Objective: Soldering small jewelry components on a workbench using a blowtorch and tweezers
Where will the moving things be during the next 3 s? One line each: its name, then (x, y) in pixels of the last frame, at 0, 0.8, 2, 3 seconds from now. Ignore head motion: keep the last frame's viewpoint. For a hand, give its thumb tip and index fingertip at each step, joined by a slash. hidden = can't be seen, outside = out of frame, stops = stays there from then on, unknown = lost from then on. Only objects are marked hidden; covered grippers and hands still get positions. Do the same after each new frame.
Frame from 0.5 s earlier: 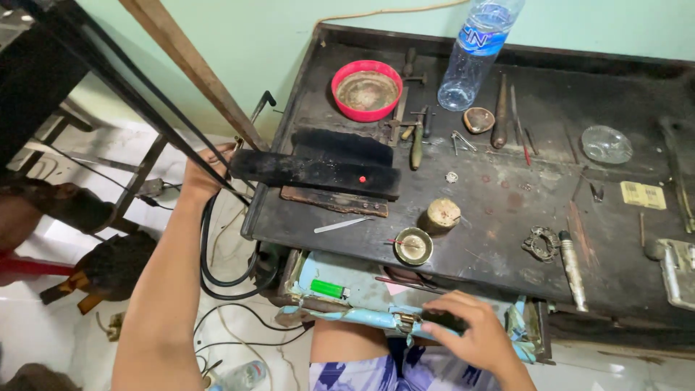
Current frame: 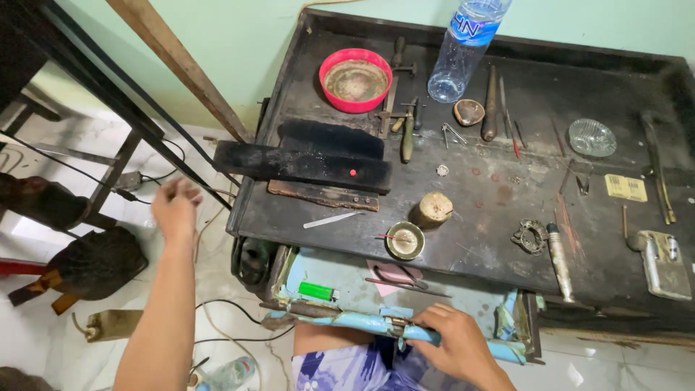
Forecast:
metal tweezers: (331, 219) (333, 218) (347, 174) (362, 193)
small red-hot metal bead: (353, 173) (353, 173) (380, 176) (392, 184)
light blue workbench drawer: (402, 304) (405, 341) (406, 328) (406, 328)
left hand: (182, 185)/(183, 179) (310, 221)/(321, 218) (337, 172)/(342, 178) (345, 194)/(352, 192)
right hand: (406, 340)/(412, 325) outside (477, 314)/(481, 305) (480, 316)/(483, 305)

